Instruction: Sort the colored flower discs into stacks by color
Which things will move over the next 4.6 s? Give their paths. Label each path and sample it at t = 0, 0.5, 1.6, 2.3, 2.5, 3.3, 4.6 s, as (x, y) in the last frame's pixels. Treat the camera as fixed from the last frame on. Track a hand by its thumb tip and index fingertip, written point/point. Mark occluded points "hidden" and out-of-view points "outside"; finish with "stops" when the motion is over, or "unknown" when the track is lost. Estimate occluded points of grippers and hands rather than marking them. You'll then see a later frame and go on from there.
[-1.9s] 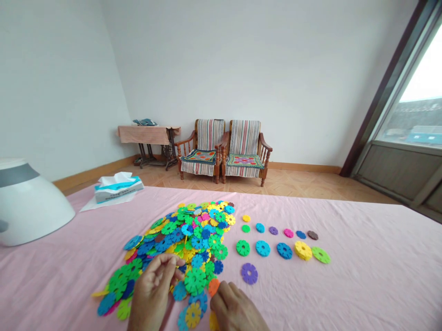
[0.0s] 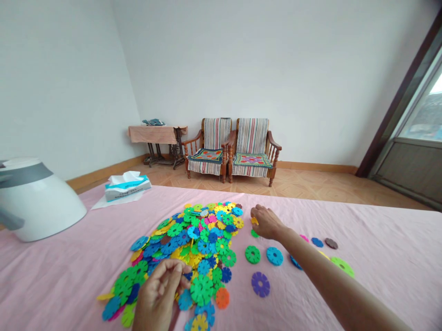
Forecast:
right hand: (256, 224)/(252, 219) (258, 224)/(254, 219) (199, 321)/(196, 287) (202, 308)/(199, 289) (200, 313)/(199, 288) (211, 304)/(206, 283) (239, 275)/(232, 266)

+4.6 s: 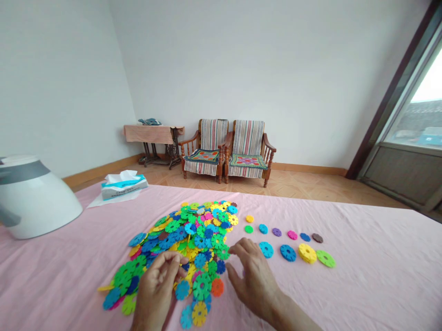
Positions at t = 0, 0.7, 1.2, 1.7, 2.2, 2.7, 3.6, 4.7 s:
large green flower disc: (202, 287) (202, 287) (200, 287) (208, 276) (247, 244) (246, 246) hidden hidden
large green flower disc: (222, 251) (222, 251) (222, 251) (222, 251) (222, 251) (222, 251) (222, 251) (242, 236)
right hand: (233, 265)/(226, 258) (199, 306)/(202, 285) (196, 302)/(201, 279) (206, 285)/(206, 274) (248, 250)/(246, 233) (247, 252)/(244, 234) (235, 254)/(230, 244) (243, 243)/(241, 234)

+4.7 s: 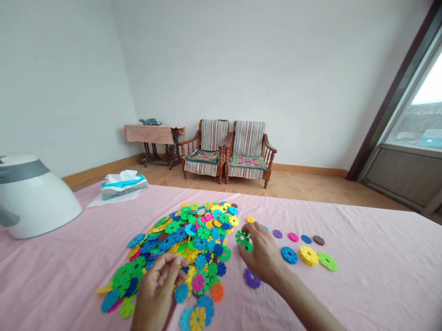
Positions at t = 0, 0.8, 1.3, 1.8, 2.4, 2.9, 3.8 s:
large green flower disc: (242, 238) (246, 248) stops
pile of colored flower discs: (181, 246) (181, 246) (181, 246) (181, 246) (181, 246) (180, 243) (178, 236)
left hand: (184, 259)/(183, 265) (184, 259)/(183, 266) (184, 259)/(183, 265) (182, 257)/(180, 262) (191, 273)/(197, 270) (198, 290)/(210, 266) (182, 248)/(195, 233)
right hand: (244, 245)/(242, 236) (250, 255)/(247, 244) (250, 258)/(245, 238) (245, 250)/(240, 240) outside/(190, 279) (207, 324)/(207, 292) (209, 327)/(213, 291)

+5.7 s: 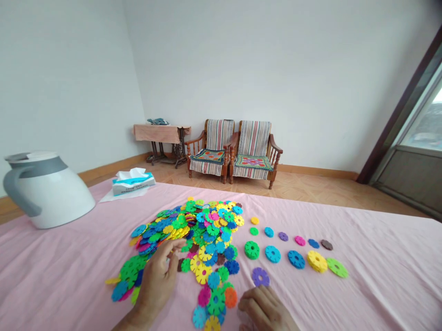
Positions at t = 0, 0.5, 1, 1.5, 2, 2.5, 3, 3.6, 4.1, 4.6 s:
small orange flower disc: (230, 297) (230, 297) (230, 297) (230, 297) (237, 300) (241, 297) (274, 216) (267, 219) stops
left hand: (178, 250)/(184, 243) (191, 260)/(197, 258) (195, 268)/(198, 264) (209, 292)/(216, 284) (209, 303)/(219, 285) (210, 303)/(217, 285) (206, 303)/(215, 287) (209, 302)/(215, 287) (206, 294)/(214, 282) (201, 272)/(207, 274)

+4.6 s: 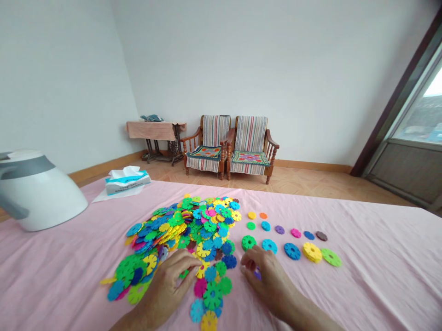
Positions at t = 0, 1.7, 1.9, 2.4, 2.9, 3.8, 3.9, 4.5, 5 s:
small pink flower disc: (200, 288) hidden (264, 240) (296, 230) stops
left hand: (198, 268)/(204, 270) (215, 297)/(218, 272) (199, 263)/(202, 255) (186, 248)/(184, 243) (187, 250)/(187, 246) (199, 235)/(202, 233) stops

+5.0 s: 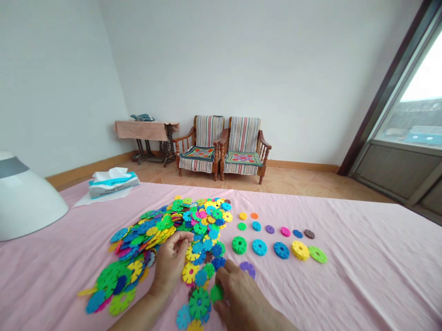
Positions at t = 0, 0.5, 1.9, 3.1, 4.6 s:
small green flower disc: (216, 293) (214, 296) (228, 298) hidden (242, 226)
right hand: (225, 304)/(214, 287) (226, 302)/(213, 291) (233, 321)/(223, 284) (232, 295)/(222, 292) (244, 233)/(240, 227)

